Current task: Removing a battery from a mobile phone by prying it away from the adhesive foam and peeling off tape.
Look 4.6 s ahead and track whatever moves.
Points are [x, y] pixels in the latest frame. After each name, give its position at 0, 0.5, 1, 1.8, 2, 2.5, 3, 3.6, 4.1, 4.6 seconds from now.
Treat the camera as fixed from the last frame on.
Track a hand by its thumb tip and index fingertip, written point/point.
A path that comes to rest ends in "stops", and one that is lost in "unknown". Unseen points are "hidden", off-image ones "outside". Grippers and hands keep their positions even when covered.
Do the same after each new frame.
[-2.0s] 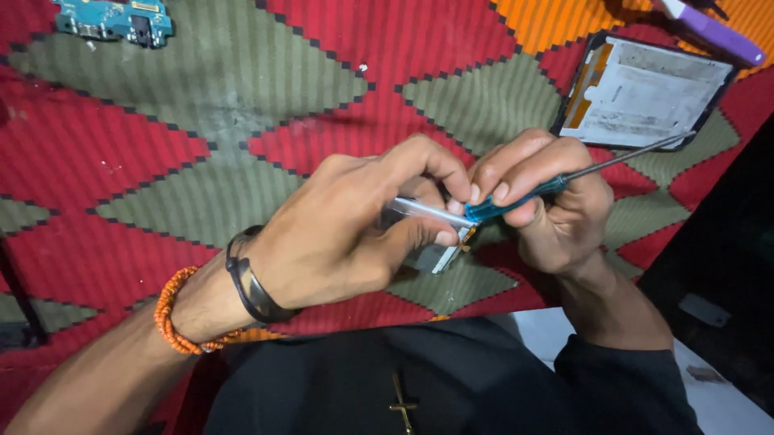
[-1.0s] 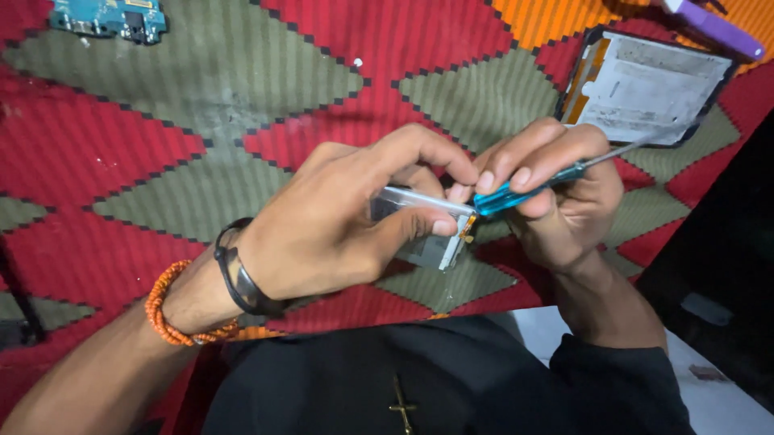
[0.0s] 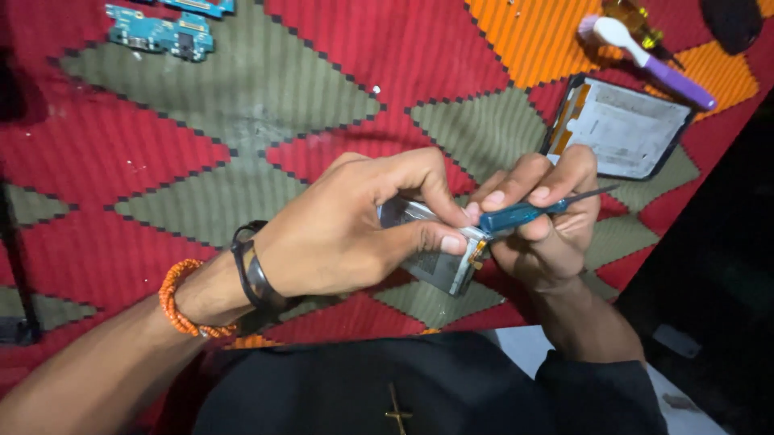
silver phone battery: [435, 251] [428, 251] [428, 255] [431, 258] [430, 259] [424, 268] [423, 266] [421, 264] stops
blue-handled screwdriver: [554, 207] [559, 203] [555, 201] [557, 223] [558, 228] [559, 260] [551, 239] [557, 248] [550, 254] [542, 268]
left hand: [466, 240]/[450, 230] [463, 237]/[445, 222] [462, 241]/[443, 231] [463, 244]/[445, 232] [464, 243]/[444, 228] [457, 252]/[445, 236] [460, 254]/[441, 237] [459, 244]/[437, 238] [451, 245]/[436, 236] [441, 240]/[425, 231]
right hand: [533, 228]/[541, 202] [536, 230]/[545, 200] [528, 229]/[542, 199] [532, 241]/[552, 215] [533, 243]/[557, 222] [518, 275]/[572, 257] [529, 257]/[561, 235] [533, 263]/[570, 242] [515, 270]/[561, 249] [503, 264]/[550, 261]

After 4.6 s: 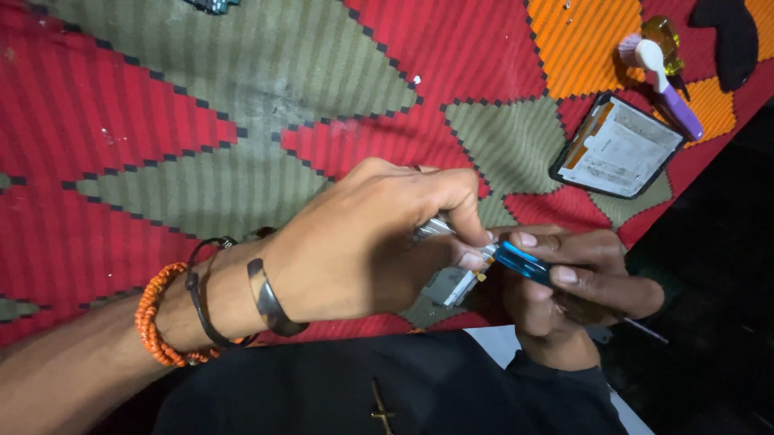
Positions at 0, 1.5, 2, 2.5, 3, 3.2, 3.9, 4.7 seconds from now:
silver phone battery: [450, 274] [468, 258] [463, 266] [458, 259] [456, 265] [456, 265] [471, 266] [474, 266]
blue-handled screwdriver: [571, 288] [591, 236] [587, 226] [565, 203] [581, 227] [579, 226] [599, 219] [582, 208]
left hand: [474, 252]/[465, 243] [504, 240]/[509, 232] [497, 252]/[497, 239] [477, 267]/[482, 227] [478, 253]/[486, 243] [478, 251]/[489, 245] [504, 248]/[512, 234] [505, 247]/[509, 247]
right hand: [529, 279]/[579, 280] [559, 243]/[585, 225] [558, 244]/[570, 216] [556, 223]/[528, 208] [558, 249]/[539, 227] [557, 249]/[536, 226] [585, 235]/[567, 213] [581, 229]/[560, 205]

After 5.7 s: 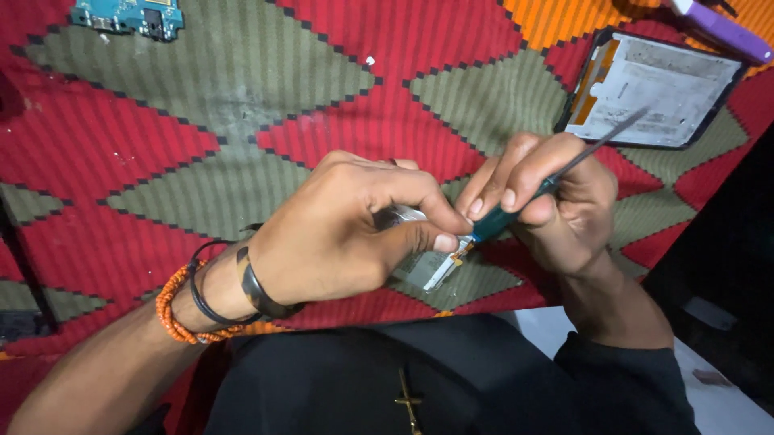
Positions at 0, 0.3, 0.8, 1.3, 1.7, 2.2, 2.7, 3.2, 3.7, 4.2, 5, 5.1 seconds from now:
silver phone battery: [426, 255] [425, 250] [429, 252] [440, 260] [455, 271] [457, 266] [446, 262] [461, 267] [436, 235] [433, 234] [433, 221] [430, 219]
blue-handled screwdriver: [550, 184] [574, 209] [588, 242] [607, 248] [617, 257] [590, 281] [602, 255] [619, 243] [565, 195] [562, 191] [584, 195] [577, 200]
left hand: [457, 234]/[459, 239] [446, 223]/[464, 228] [458, 223]/[472, 227] [479, 241]/[480, 224] [484, 254]/[474, 235] [487, 247]/[473, 244] [481, 238]/[466, 238] [490, 251]/[480, 215] [466, 216]/[455, 178] [458, 213]/[466, 191] [466, 199]/[462, 167] [462, 197]/[451, 181]
right hand: [534, 213]/[512, 199] [551, 226]/[533, 209] [556, 253]/[561, 232] [587, 256]/[582, 231] [587, 275]/[599, 240] [537, 274]/[512, 226] [559, 262]/[588, 241] [600, 253]/[591, 223] [529, 211]/[517, 196] [532, 206]/[516, 196] [546, 217]/[535, 193] [539, 223]/[531, 196]

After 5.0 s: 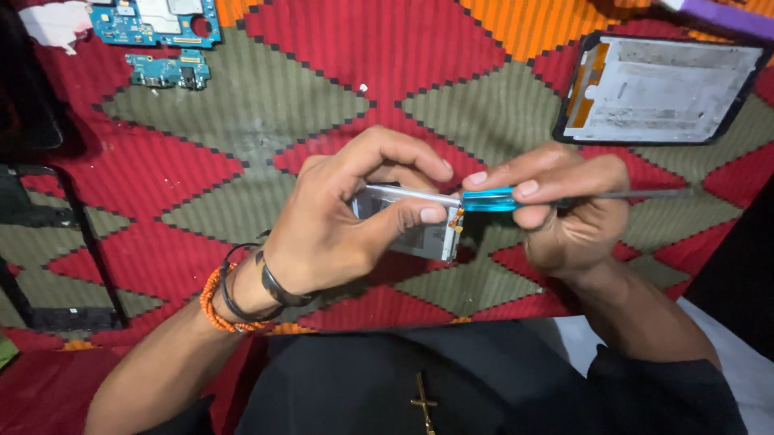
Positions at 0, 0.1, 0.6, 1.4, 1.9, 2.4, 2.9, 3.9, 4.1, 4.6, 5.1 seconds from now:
silver phone battery: [412, 227] [411, 225] [401, 225] [407, 224] [410, 222] [432, 240] [414, 216] [414, 221] [411, 220] [409, 219] [418, 222]
blue-handled screwdriver: [562, 198] [558, 203] [554, 210] [558, 201] [556, 202] [538, 196] [558, 201] [554, 216] [551, 224] [568, 199] [572, 201]
left hand: [441, 206]/[436, 177] [439, 205]/[429, 190] [431, 203]/[416, 200] [433, 195]/[420, 199] [436, 197]/[422, 197] [452, 213]/[440, 216] [443, 193]/[453, 165] [438, 191]/[452, 176] [430, 190]/[448, 184] [439, 194]/[449, 162] [450, 199]/[456, 169]
right hand: [524, 221]/[518, 198] [521, 227]/[516, 201] [519, 220]/[526, 205] [524, 212]/[559, 192] [527, 213]/[552, 196] [505, 210]/[527, 192] [529, 208]/[562, 193] [514, 210]/[529, 196] [506, 222]/[525, 206] [528, 217]/[563, 189] [535, 212]/[562, 192]

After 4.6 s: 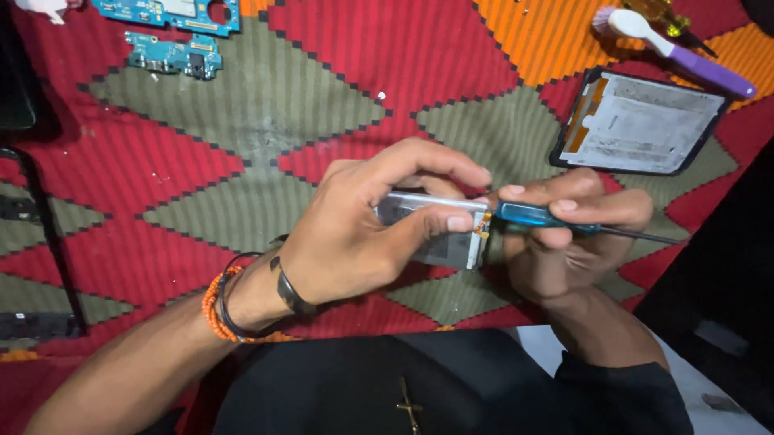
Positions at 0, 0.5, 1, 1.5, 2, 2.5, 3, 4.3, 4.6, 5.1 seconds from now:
silver phone battery: [435, 236] [443, 239] [448, 228] [442, 236] [442, 241] [443, 246] [445, 267] [456, 267] [466, 266] [491, 313]
blue-handled screwdriver: [583, 225] [585, 226] [581, 215] [562, 240] [537, 239] [540, 239] [558, 231] [544, 225] [566, 217] [604, 272]
left hand: [469, 213]/[478, 182] [477, 219]/[483, 189] [485, 241]/[482, 226] [485, 248]/[487, 227] [479, 241]/[487, 224] [478, 238]/[485, 227] [485, 249]/[492, 221] [479, 282]/[485, 223] [474, 323]/[488, 209] [503, 369]/[527, 271]
right hand: [548, 239]/[573, 213] [552, 235]/[574, 216] [556, 215]/[545, 212] [500, 229]/[503, 227] [504, 232]/[502, 222] [507, 231]/[508, 221] [521, 243]/[510, 217] [514, 230]/[508, 224] [524, 223]/[518, 212] [548, 273]/[545, 263]

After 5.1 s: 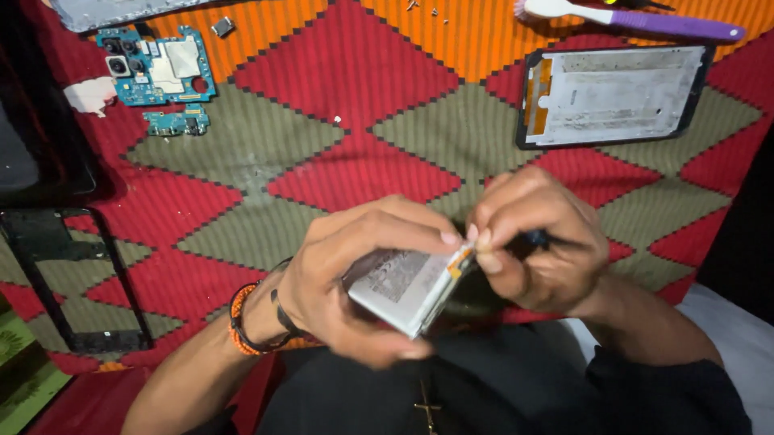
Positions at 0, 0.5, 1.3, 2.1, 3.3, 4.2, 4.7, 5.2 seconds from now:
silver phone battery: [409, 285] [399, 266] [401, 262] [420, 269] [405, 227] [412, 227] [423, 241] [371, 207]
blue-handled screwdriver: [536, 239] [542, 237] [537, 240] [527, 227] [520, 212] [506, 206] [521, 221] [540, 170]
left hand: [419, 333]/[444, 245] [440, 298]/[447, 255] [440, 286]/[447, 258] [443, 299]/[452, 274] [439, 244]/[441, 225] [440, 232]/[441, 234] [431, 237]/[440, 237] [389, 204]/[394, 207]
right hand: [480, 248]/[484, 240] [478, 265]/[481, 252] [480, 268]/[472, 256] [477, 281]/[474, 261] [472, 232]/[476, 228] [471, 213]/[479, 225] [489, 226]/[494, 249] [507, 184]/[495, 188]

